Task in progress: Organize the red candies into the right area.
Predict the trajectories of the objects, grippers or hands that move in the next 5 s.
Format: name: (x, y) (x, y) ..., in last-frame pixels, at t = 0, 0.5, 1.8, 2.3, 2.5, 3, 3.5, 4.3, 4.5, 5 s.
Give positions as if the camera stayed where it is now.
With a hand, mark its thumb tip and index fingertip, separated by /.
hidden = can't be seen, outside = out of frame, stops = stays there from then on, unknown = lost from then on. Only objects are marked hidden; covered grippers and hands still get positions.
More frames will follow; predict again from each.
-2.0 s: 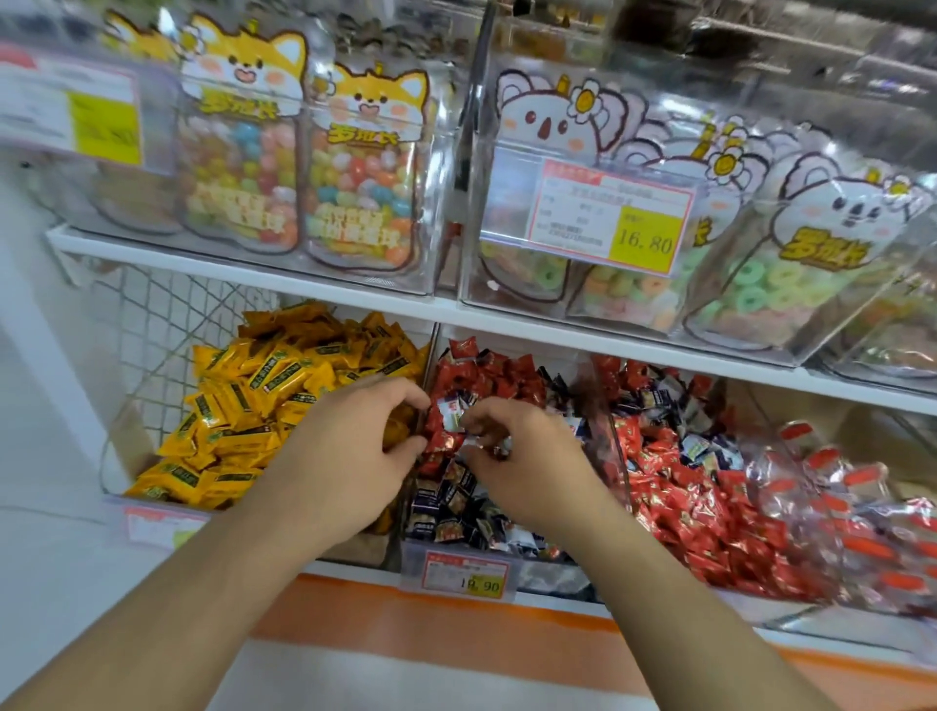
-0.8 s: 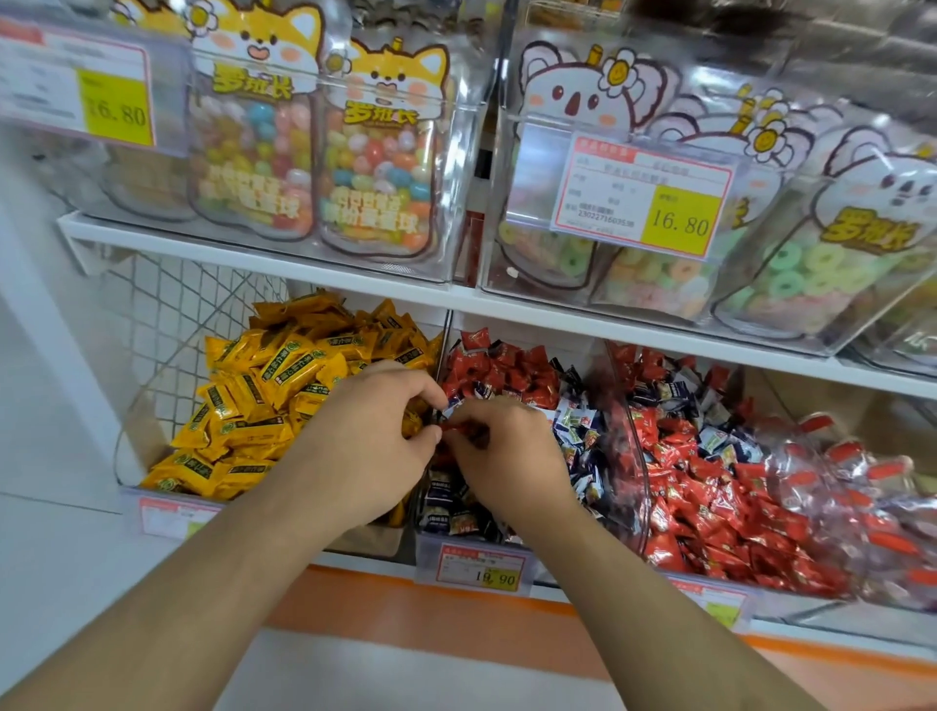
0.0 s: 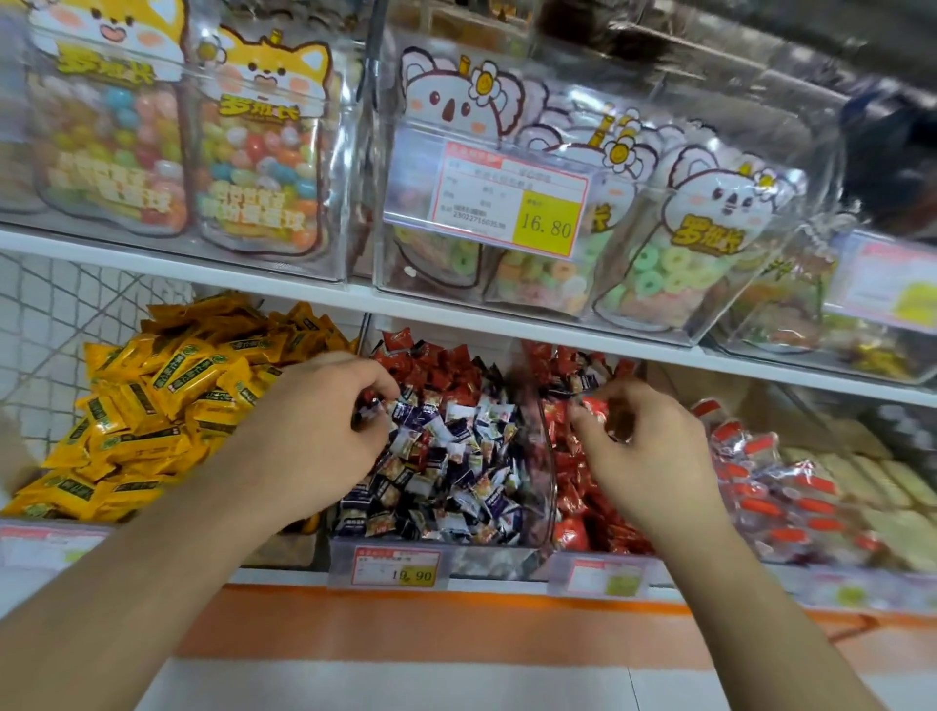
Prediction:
red wrapped candy: hidden (362, 441) (592, 424) hidden hidden hidden hidden hidden hidden hidden
dark blue and white wrapped candy: hidden hidden hidden hidden hidden (432, 421) (397, 419) (380, 424) (380, 423) (398, 425)
red wrapped candy: hidden hidden hidden hidden hidden hidden hidden hidden (412, 420) (583, 422)
left hand: (391, 408)/(404, 385) (352, 420)/(366, 389) (412, 424)/(437, 399) (419, 440)/(444, 401) (410, 443)/(444, 393) (405, 436)/(432, 422) (377, 423)/(410, 385) (382, 430)/(402, 390) (383, 427)/(401, 392) (406, 434)/(422, 406)
right hand: (578, 406)/(593, 400) (387, 457)/(385, 412) (592, 430)/(600, 409) (540, 435)/(532, 401) (550, 435)/(539, 405) (550, 437)/(538, 406) (418, 473)/(402, 460) (424, 458)/(406, 445) (425, 431)/(413, 421) (576, 432)/(577, 403)

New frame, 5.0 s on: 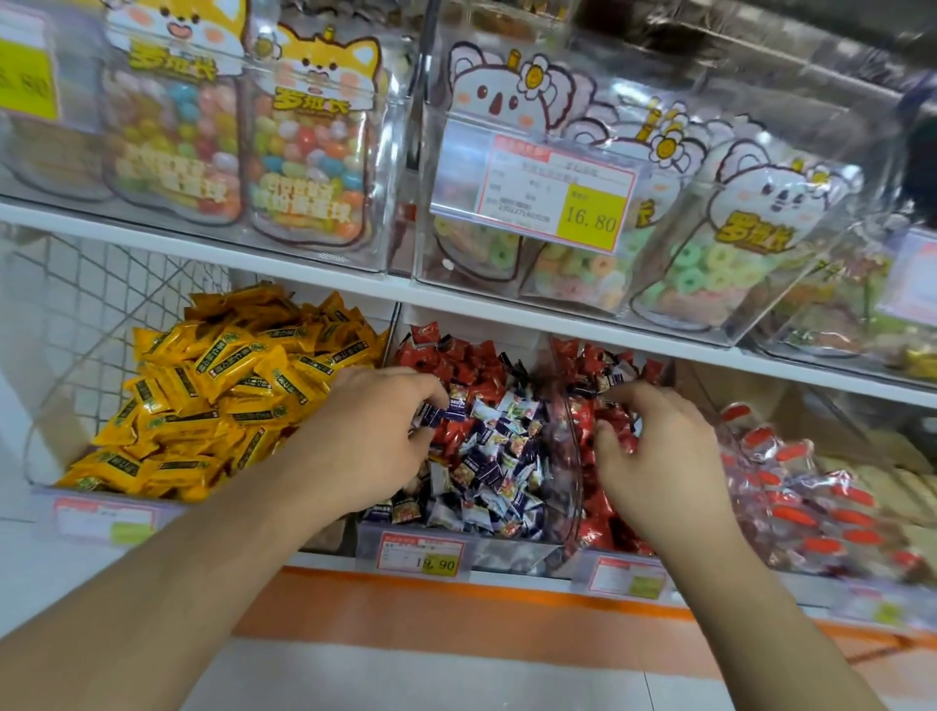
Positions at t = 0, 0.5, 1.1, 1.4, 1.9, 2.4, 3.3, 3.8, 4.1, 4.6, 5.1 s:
yellow wrapped candy: hidden hidden hidden hidden hidden hidden hidden (431, 425) (294, 336) hidden hidden
left hand: (435, 426)/(452, 399) (391, 399)/(420, 354) (396, 400)/(420, 367) (397, 402)/(421, 372) (398, 401)/(420, 376) (397, 401)/(419, 375) (395, 401)/(420, 380) (439, 440)/(465, 389) (308, 339)/(311, 311) (374, 367)/(383, 320) (402, 412)/(416, 372)
right hand: (604, 431)/(606, 402) (458, 415)/(462, 373) (413, 418)/(418, 386) (398, 434)/(394, 416) (465, 418)/(435, 404) (462, 476)/(449, 481) (471, 465)/(452, 474) (466, 413)/(460, 421) (466, 408)/(453, 406) (493, 423)/(465, 401) (438, 445)/(429, 432)

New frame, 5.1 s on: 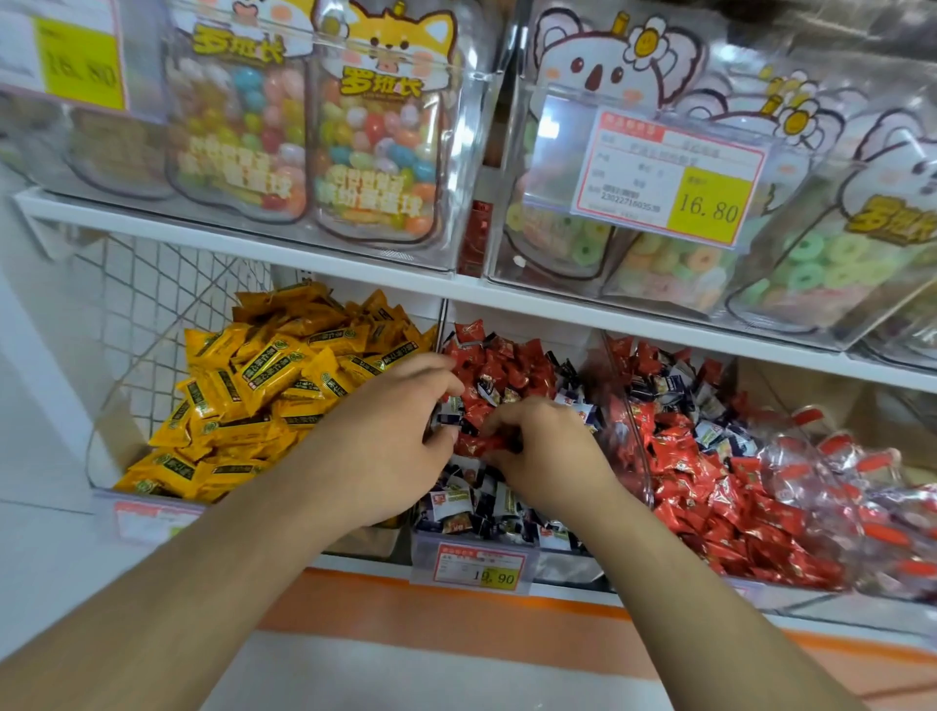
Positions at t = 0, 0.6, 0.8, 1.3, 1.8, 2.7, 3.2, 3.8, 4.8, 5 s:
red wrapped candy: (477, 443) (517, 399) (616, 398) hidden hidden hidden hidden hidden hidden hidden
red wrapped candy: hidden hidden hidden hidden (502, 443) (551, 414) (687, 438) hidden hidden hidden
left hand: (459, 417)/(471, 375) (470, 408)/(489, 386) (501, 415)/(524, 393) (500, 409)/(524, 388) (458, 408)/(480, 372) (465, 407)/(480, 372) (463, 416)/(483, 385) (455, 413)/(474, 385) (468, 424)/(483, 403) (473, 425)/(488, 406)
right hand: (490, 450)/(480, 436) (543, 415)/(537, 419) (636, 415)/(635, 416) (678, 426)/(660, 406) (527, 456)/(518, 446) (562, 413)/(563, 421) (658, 427)/(650, 411) (532, 468)/(506, 476) (705, 402)/(694, 411) (683, 421)/(672, 408)

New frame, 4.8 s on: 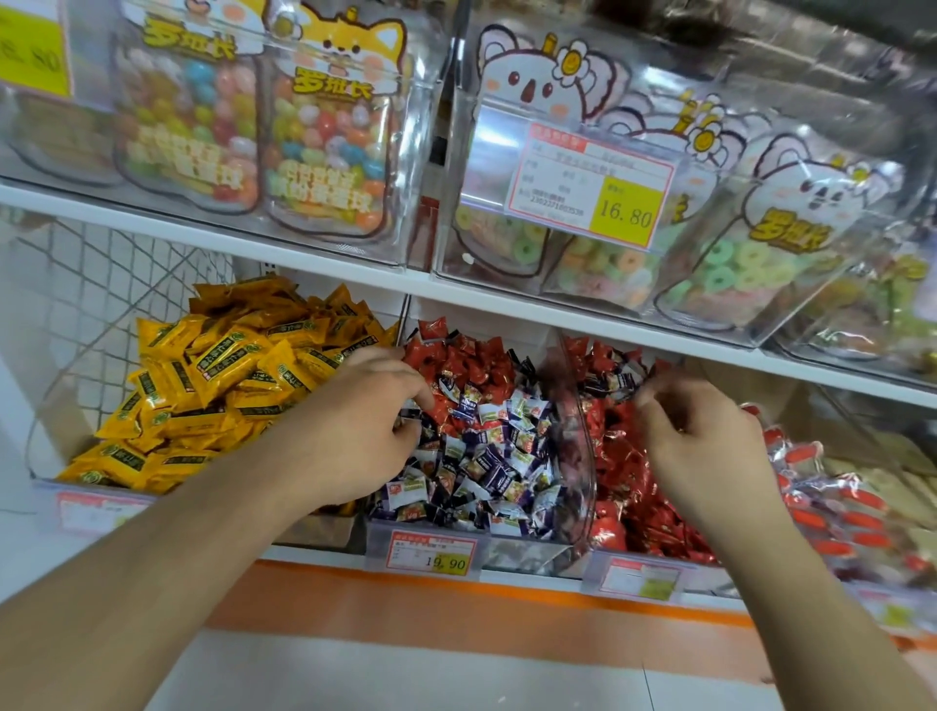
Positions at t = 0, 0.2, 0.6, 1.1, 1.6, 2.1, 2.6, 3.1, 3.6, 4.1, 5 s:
red wrapped candy: hidden hidden hidden (478, 392) (489, 373) (664, 433) hidden hidden hidden hidden hidden
red wrapped candy: hidden hidden hidden hidden hidden hidden hidden (445, 405) (460, 395) (593, 391) hidden
left hand: (423, 416)/(439, 396) (428, 417)/(444, 398) (418, 408)/(440, 383) (417, 407)/(436, 383) (425, 404)/(445, 376) (453, 424)/(462, 393) (417, 411)/(450, 381) (406, 397)/(430, 371) (405, 402)/(430, 377) (392, 407)/(440, 388) (409, 392)/(431, 368)
right hand: (644, 395)/(635, 404) (624, 413)/(617, 402) (480, 397)/(484, 344) (484, 391)/(471, 387) (513, 379)/(511, 369) (640, 449)/(644, 415) (571, 412)/(555, 379) (424, 421)/(439, 390) (452, 410)/(458, 391) (585, 413)/(599, 381) (433, 428)/(427, 376)

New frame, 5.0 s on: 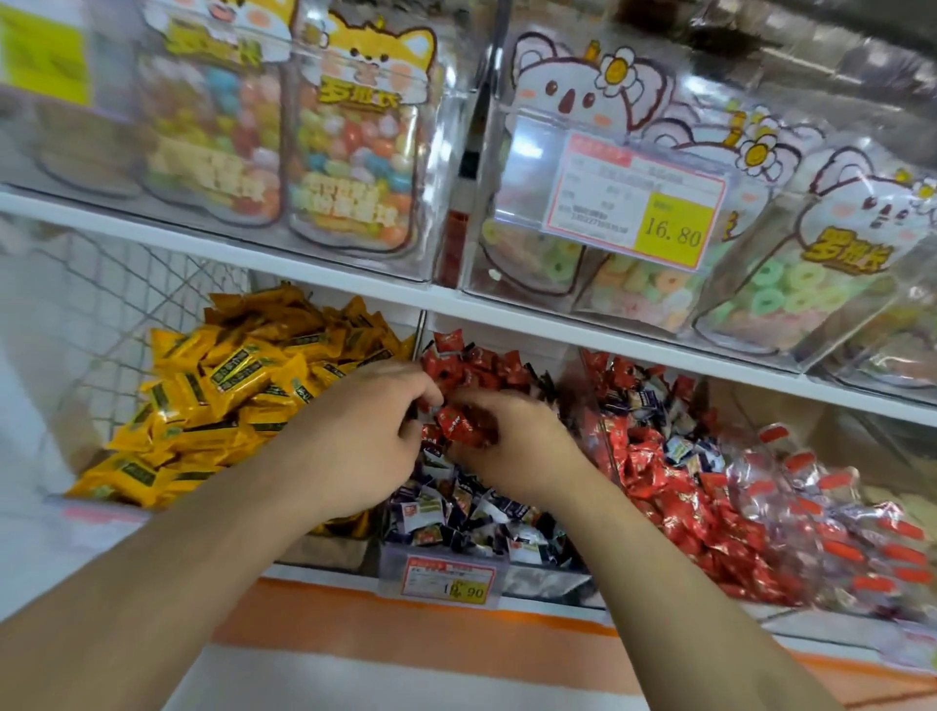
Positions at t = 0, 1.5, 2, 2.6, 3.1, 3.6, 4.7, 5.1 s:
red wrapped candy: (463, 425) (704, 441) hidden hidden hidden hidden hidden hidden
red wrapped candy: hidden hidden (476, 453) (461, 437) (436, 435) (504, 407) hidden hidden
red wrapped candy: hidden hidden hidden hidden hidden hidden (438, 370) (455, 388)
left hand: (426, 410)/(450, 384) (436, 434)/(459, 407) (434, 426)/(457, 401) (426, 417)/(447, 383) (427, 424)/(441, 380) (428, 422)/(441, 382) (426, 422)/(438, 378) (425, 420)/(440, 386)
right hand: (449, 447)/(444, 392) (680, 454)/(694, 434) (591, 429)/(584, 402) (461, 439)/(463, 439) (431, 452)/(422, 422) (497, 421)/(499, 405) (416, 396)/(418, 353) (461, 398)/(441, 374)

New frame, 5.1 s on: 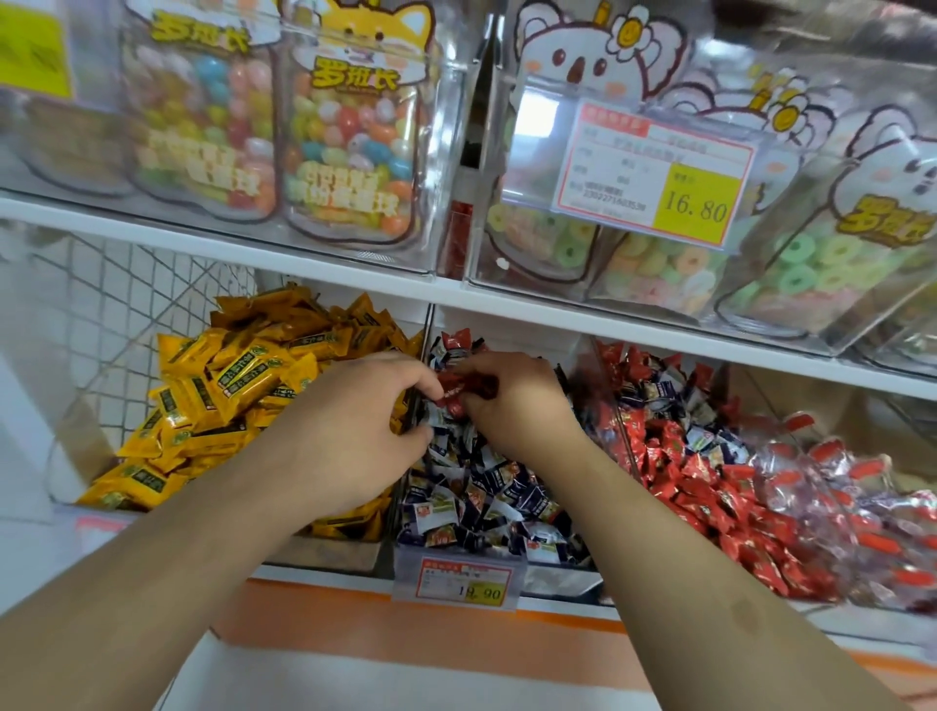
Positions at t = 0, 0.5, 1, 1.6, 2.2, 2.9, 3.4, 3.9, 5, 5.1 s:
red wrapped candy: (466, 384) (534, 396) hidden hidden hidden hidden hidden hidden hidden hidden
red wrapped candy: hidden hidden (499, 491) (499, 491) (499, 491) (499, 491) (499, 491) (502, 467) (491, 468) (501, 453)
left hand: (436, 418)/(451, 382) (437, 419)/(457, 386) (445, 428)/(472, 405) (441, 415)/(460, 380) (438, 416)/(454, 381) (444, 426)/(464, 397) (429, 412)/(459, 392) stops
right hand: (472, 394)/(451, 370) (543, 406)/(531, 389) (690, 463)/(678, 443) (467, 443)/(466, 370) (477, 428)/(462, 405) (689, 487)/(688, 409) (576, 441)/(561, 385) (496, 483)/(494, 447) (490, 479)/(481, 459) (499, 467)/(491, 451)

